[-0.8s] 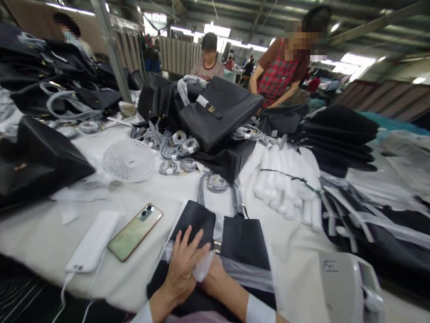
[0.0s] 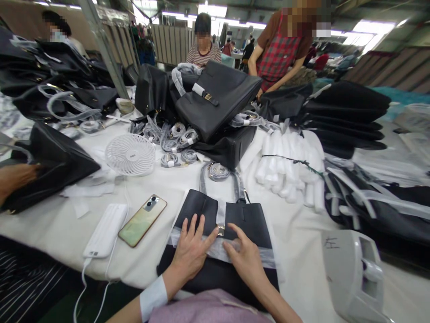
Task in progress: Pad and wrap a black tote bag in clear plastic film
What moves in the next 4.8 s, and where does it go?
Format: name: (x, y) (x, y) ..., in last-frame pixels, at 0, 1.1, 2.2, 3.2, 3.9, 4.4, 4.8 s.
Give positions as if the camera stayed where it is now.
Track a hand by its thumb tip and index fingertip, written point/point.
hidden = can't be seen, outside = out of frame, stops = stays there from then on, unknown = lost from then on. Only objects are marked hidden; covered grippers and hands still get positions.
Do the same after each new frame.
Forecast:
clear plastic film strip: (220, 250) (220, 248) (212, 253) (212, 255) (217, 251) stops
left hand: (207, 246)/(219, 228) (230, 276)/(232, 250) (223, 272)/(238, 260) (228, 275)/(240, 261) (232, 278)/(238, 257) (231, 277)/(238, 254) (230, 276)/(237, 253)
right hand: (227, 241)/(229, 225) (235, 246)/(228, 231) (354, 296)/(356, 281) outside outside (236, 246)/(238, 256) (236, 245)/(241, 255)

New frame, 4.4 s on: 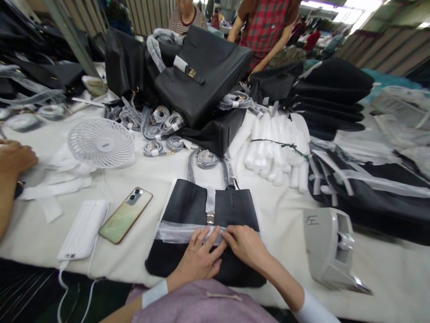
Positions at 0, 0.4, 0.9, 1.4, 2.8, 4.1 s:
black tote bag: (208, 231) (209, 230) (208, 230) (208, 230) (212, 237) (269, 237)
clear plastic film strip: (207, 235) (207, 235) (207, 236) (205, 235) (216, 232) (273, 238)
left hand: (221, 260)/(227, 239) (220, 259)/(226, 238) (221, 260)/(225, 238) (221, 259)/(224, 237) (180, 213)/(177, 197) unknown
right hand: (225, 232)/(227, 241) (225, 231)/(230, 239) (227, 229)/(238, 237) (237, 228)/(246, 235) (257, 263)/(253, 266) (313, 262)/(296, 247)

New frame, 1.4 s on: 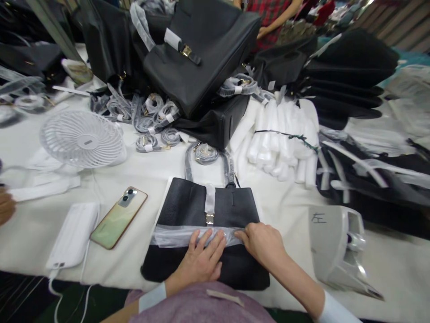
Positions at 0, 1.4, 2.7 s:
black tote bag: (208, 231) (213, 242) (276, 243)
clear plastic film strip: (205, 237) (217, 236) (280, 244)
left hand: (222, 262)/(226, 240) (177, 217)/(174, 198) unknown
right hand: (239, 230)/(250, 237) (262, 269)/(257, 270) (328, 275)/(306, 253)

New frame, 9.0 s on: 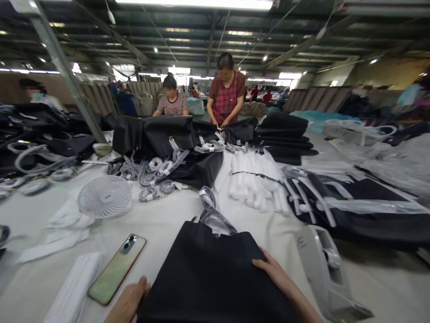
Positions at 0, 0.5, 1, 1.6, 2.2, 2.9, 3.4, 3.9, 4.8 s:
black tote bag: (212, 278) (214, 255) (217, 248) (212, 272) (214, 272) (217, 254) (215, 254) (212, 277) (213, 278)
left hand: (147, 269)/(149, 300) (196, 201)/(209, 193) (229, 185)/(228, 175) (195, 216)/(190, 206) (181, 229)/(180, 227) (171, 242)/(168, 229) (167, 249)/(162, 232) outside/(159, 275) (189, 286)/(195, 247)
right hand: (254, 257)/(252, 244) (255, 257)/(253, 244) (255, 253)/(253, 242) (246, 247)/(251, 237) (253, 240)/(243, 240) (271, 241)/(263, 241) (270, 254)/(264, 243) outside/(270, 287) (259, 281)/(258, 275)

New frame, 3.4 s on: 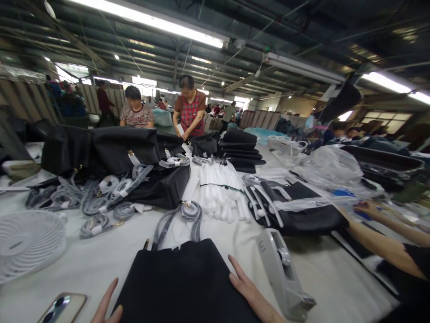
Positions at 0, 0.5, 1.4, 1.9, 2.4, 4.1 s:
black tote bag: (180, 285) (174, 320) (178, 318) (179, 319) (174, 315) (174, 310)
left hand: (117, 298)/(112, 273) outside outside/(155, 285) outside outside outside/(189, 275)
right hand: (233, 268)/(229, 255) outside/(235, 306) (226, 302)/(225, 294) (217, 322)/(218, 297) (210, 285)/(215, 291) (198, 262)/(209, 244)

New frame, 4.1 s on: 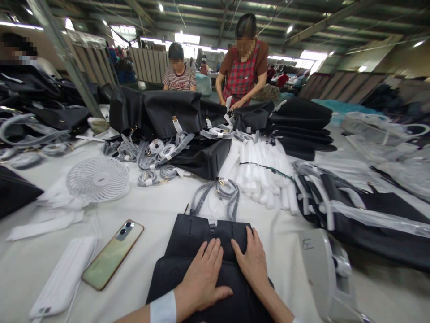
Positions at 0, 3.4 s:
black tote bag: (208, 267) (213, 260)
left hand: (231, 292)/(225, 246) (230, 285)/(207, 268)
right hand: (235, 239)/(247, 226) (255, 255)/(273, 274)

